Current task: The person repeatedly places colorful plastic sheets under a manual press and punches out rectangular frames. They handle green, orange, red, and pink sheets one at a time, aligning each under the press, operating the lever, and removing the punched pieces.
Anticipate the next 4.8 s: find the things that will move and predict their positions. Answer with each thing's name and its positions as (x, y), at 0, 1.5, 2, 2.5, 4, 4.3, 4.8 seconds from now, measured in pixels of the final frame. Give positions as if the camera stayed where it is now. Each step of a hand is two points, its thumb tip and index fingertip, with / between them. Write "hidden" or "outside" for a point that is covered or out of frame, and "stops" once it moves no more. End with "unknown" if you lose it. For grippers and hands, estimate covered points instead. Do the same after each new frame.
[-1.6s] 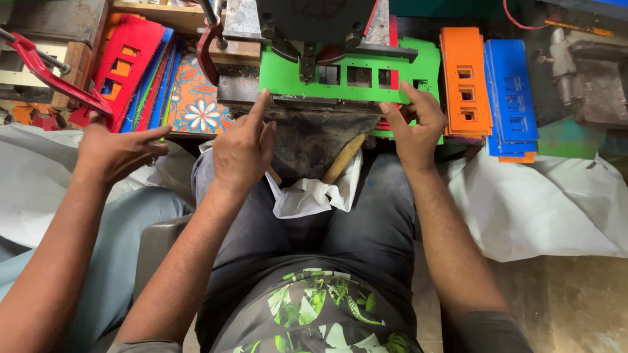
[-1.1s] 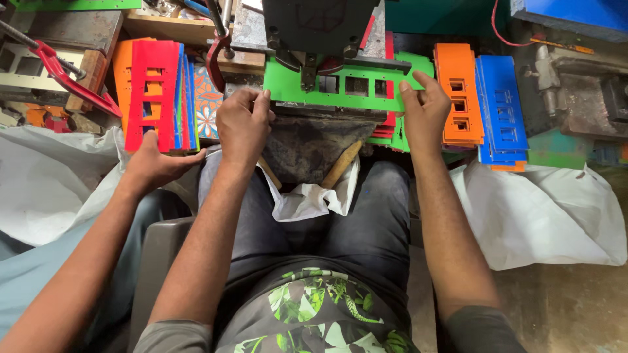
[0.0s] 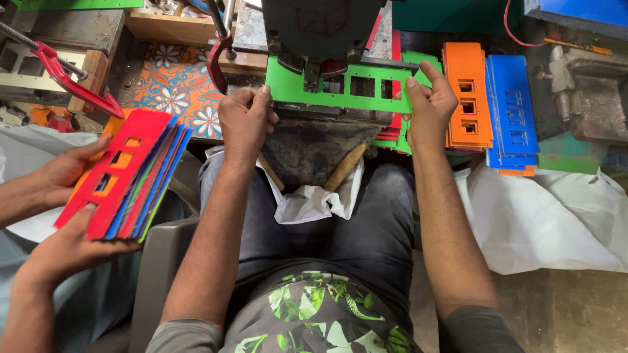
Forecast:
green plastic sheet with square cutouts: (339, 85) (250, 196) (183, 114) (182, 99) (181, 114) stops
green plastic sheet with square cutouts: (416, 96) (416, 96) (416, 96) (416, 96) (413, 152) (386, 123) (385, 116)
left hand: (266, 86)/(271, 103) (183, 150)/(192, 161) (212, 131)/(162, 104) (205, 110)/(175, 90) (345, 161)/(351, 160) (323, 127)/(330, 130) (325, 124)/(332, 131)
right hand: (408, 80)/(422, 62) (306, 233)/(304, 232) (214, 217)/(219, 188) (414, 156)/(424, 148) (478, 145)/(474, 144) (455, 157)/(474, 125) (432, 151)/(438, 135)

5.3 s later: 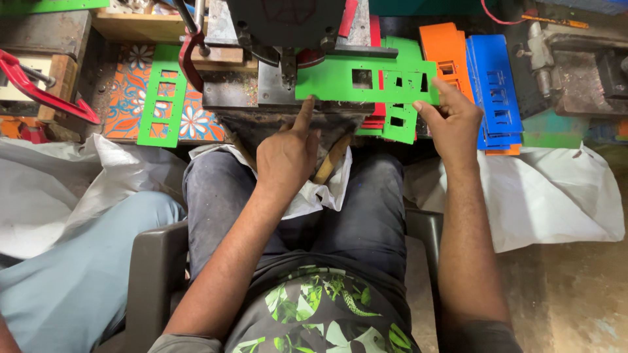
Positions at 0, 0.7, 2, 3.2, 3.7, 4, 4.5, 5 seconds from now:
green plastic sheet with square cutouts: (367, 80) (366, 82) (321, 79) stops
left hand: (318, 135)/(307, 95) (319, 141)/(305, 97) (267, 136)/(255, 94) (267, 139)/(254, 97) (267, 140)/(254, 97) (268, 141)/(254, 98) (268, 139)/(255, 99) (269, 136)/(257, 99)
right hand: (417, 106)/(430, 81) (418, 106)/(433, 82) (370, 103)/(388, 81) (369, 105)/(387, 83) (369, 106)/(388, 84) (369, 107)/(387, 85) (370, 106)/(388, 84) (382, 94)/(390, 85)

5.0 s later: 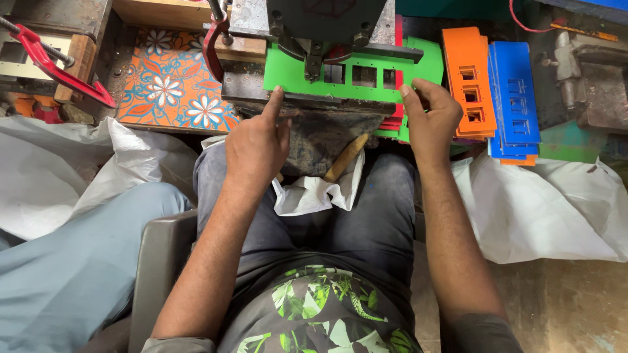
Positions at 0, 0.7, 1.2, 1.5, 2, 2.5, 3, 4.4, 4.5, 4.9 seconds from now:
green plastic sheet with square cutouts: (341, 76) (341, 72) (342, 73) (342, 72) (343, 85) (225, 160) (214, 94) (218, 107) stops
green plastic sheet with square cutouts: (427, 76) (427, 76) (427, 76) (427, 76) (427, 76) (427, 76) (427, 76) (471, 71) (469, 98) (415, 113)
left hand: (286, 126)/(277, 87) (266, 81)/(254, 74) (270, 73)/(266, 85) (271, 72)/(269, 86) (270, 84)/(268, 101) (172, 127)/(164, 127) (208, 114)/(189, 107) (297, 148)/(295, 140) (326, 153)/(324, 138) (343, 120)/(349, 126)
right hand: (404, 91)/(413, 82) (409, 71)/(419, 57) (408, 69)/(416, 57) (406, 70)/(416, 57) (404, 87)/(417, 68) (279, 188)/(280, 194) (217, 142)/(216, 132) (522, 114)/(513, 117) (531, 134)/(522, 134) (477, 146)/(480, 118)

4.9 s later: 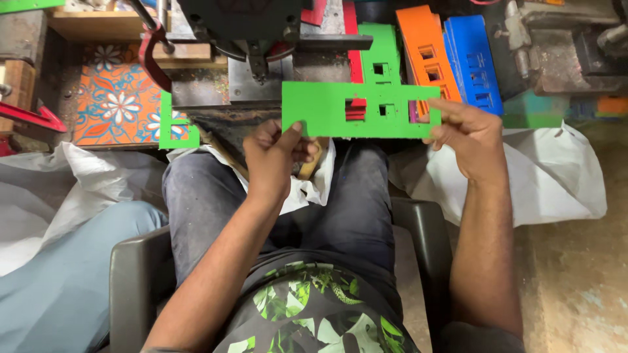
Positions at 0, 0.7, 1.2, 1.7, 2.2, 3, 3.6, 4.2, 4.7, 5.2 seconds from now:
green plastic sheet with square cutouts: (361, 110) (345, 70) (344, 70) (345, 70) (317, 72) (294, 70) stops
left hand: (298, 122)/(305, 127) (287, 133)/(274, 92) (284, 132)/(270, 91) (282, 135)/(270, 91) (257, 132)/(240, 92) (232, 124)/(217, 89) stops
right hand: (434, 132)/(433, 105) (396, 96)/(407, 70) (395, 94)/(415, 62) (394, 92)/(411, 57) (370, 93)/(392, 64) (347, 92)/(369, 63) stops

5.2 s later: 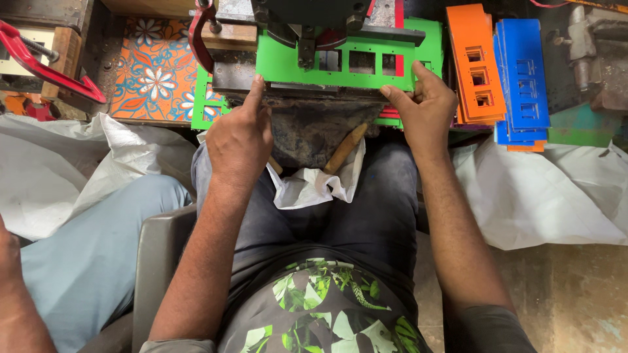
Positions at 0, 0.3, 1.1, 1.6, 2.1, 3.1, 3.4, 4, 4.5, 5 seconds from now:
green plastic sheet with square cutouts: (337, 62) (337, 62) (337, 62) (337, 59) (338, 61) (333, 98) (267, 180) (198, 99) (203, 114) (205, 105)
orange plastic sheet with square cutouts: (475, 61) (475, 61) (475, 61) (475, 61) (475, 61) (475, 61) (475, 61) (475, 61) (475, 61) (488, 60)
left hand: (267, 112)/(258, 76) (266, 111)/(258, 76) (269, 107)/(258, 77) (263, 96)/(254, 73) (258, 60)/(252, 83) (254, 99)/(251, 118) (197, 150)/(193, 151) (214, 103)/(172, 70) (202, 93)/(191, 71) (178, 113)/(184, 115)
right hand: (386, 89)/(414, 61) (386, 89)/(414, 61) (387, 89)/(412, 61) (397, 80)/(416, 57) (410, 53)/(437, 26) (402, 89)/(405, 76) (332, 198)/(329, 195) (257, 204)/(255, 181) (450, 103)/(491, 89) (480, 104)/(518, 77)

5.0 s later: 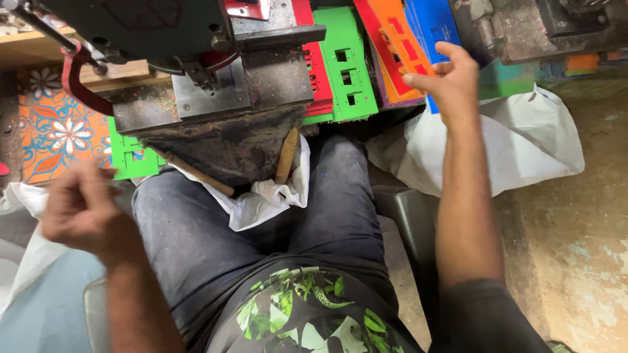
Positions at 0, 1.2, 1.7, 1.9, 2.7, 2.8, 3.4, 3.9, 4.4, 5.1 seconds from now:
orange plastic sheet with square cutouts: (400, 35) (308, 64) (305, 64) (305, 64) (302, 66) (301, 66) (241, 74) stops
left hand: (89, 166)/(99, 167) (259, 137)/(243, 97) (260, 137)/(237, 91) (258, 138)/(237, 91) (249, 142)/(232, 94) (249, 142)/(232, 94) (192, 148)/(170, 102) (194, 151)/(167, 103) stops
right hand: (407, 78)/(436, 45) (365, 84)/(372, 61) (360, 79)/(371, 46) (360, 79)/(370, 45) (358, 82)/(374, 49) (359, 82)/(376, 48) (302, 91)/(310, 61) (298, 90)/(306, 56) (302, 91)/(318, 60) (303, 92)/(320, 60)

